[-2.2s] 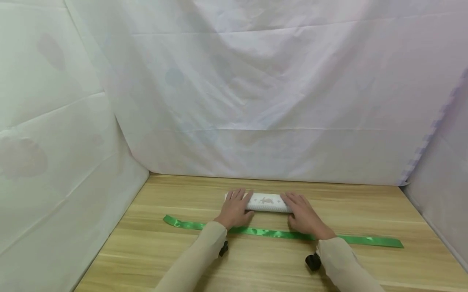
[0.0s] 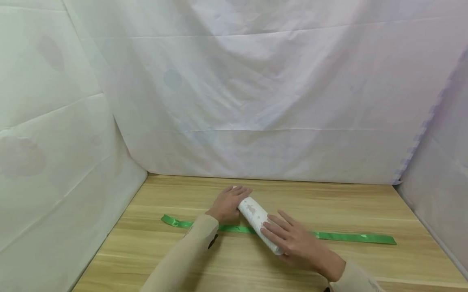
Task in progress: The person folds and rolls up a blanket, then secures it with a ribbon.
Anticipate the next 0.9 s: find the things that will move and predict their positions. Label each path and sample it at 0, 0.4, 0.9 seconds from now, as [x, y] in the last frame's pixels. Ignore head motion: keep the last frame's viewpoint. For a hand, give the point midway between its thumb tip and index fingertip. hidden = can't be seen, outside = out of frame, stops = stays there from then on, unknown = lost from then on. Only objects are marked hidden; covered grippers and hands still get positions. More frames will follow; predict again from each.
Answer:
white patterned rolled blanket: [256, 217] [262, 220] [271, 225]
left hand: [245, 200] [259, 202] [272, 205]
right hand: [270, 244] [263, 249] [265, 259]

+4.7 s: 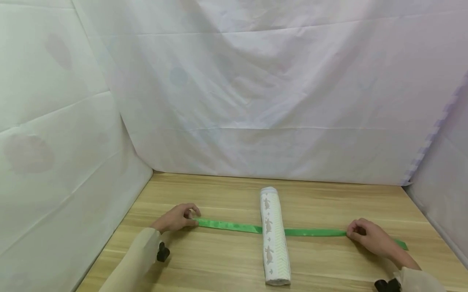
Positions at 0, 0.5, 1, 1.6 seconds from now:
right hand: [351, 237] [355, 229] [355, 217] [324, 202]

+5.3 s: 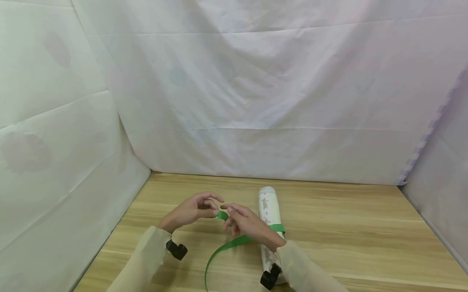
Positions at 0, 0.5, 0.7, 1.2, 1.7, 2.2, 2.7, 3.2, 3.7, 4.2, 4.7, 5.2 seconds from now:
green satin ribbon: [279, 228] [280, 227] [255, 233] [271, 229] [273, 227] [271, 227] stops
left hand: [220, 208] [225, 209] [227, 215] [238, 233] [242, 240] [239, 238] [238, 238] [238, 238] [242, 235] [257, 229] [261, 226] [260, 226]
right hand: [223, 210] [233, 212] [240, 213] [262, 206] [295, 210] [313, 230] [312, 244] [310, 247] [307, 248] [284, 224] [275, 228] [274, 230]

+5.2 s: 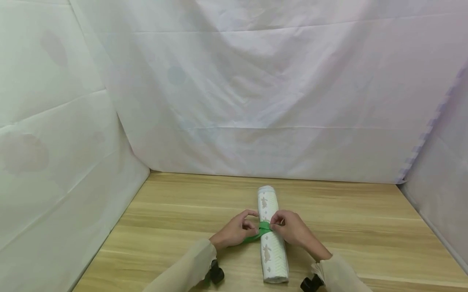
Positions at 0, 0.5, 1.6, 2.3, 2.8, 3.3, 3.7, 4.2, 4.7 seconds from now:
right hand: [273, 229] [274, 233] [272, 225] [274, 229] [275, 235] [274, 228] [274, 224] [277, 226] [283, 226]

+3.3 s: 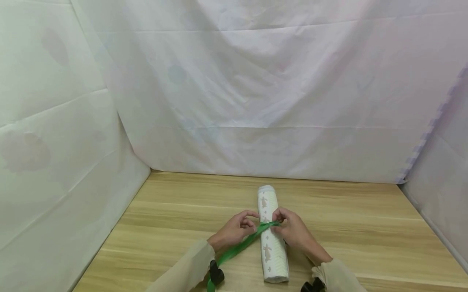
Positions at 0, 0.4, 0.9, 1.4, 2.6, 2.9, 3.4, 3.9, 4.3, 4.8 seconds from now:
left hand: [259, 225] [257, 223] [257, 222] [257, 223] [255, 220] [255, 219] [253, 215] [252, 219] [251, 223] [250, 228]
right hand: [274, 227] [273, 224] [276, 225] [282, 225] [293, 213] [296, 216] [299, 210] [310, 217] [315, 226] [315, 235]

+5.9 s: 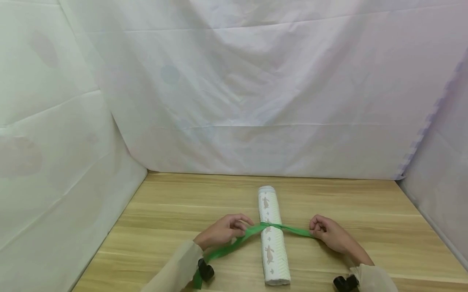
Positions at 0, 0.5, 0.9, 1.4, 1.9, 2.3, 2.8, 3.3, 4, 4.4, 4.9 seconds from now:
left hand: [250, 232] [257, 235] [258, 228] [257, 225] [257, 225] [258, 225] [260, 225] [259, 224] [261, 222] [261, 222] [253, 205]
right hand: [312, 232] [312, 233] [312, 234] [313, 232] [304, 216] [284, 202] [267, 196] [258, 200] [266, 214] [261, 222] [263, 220]

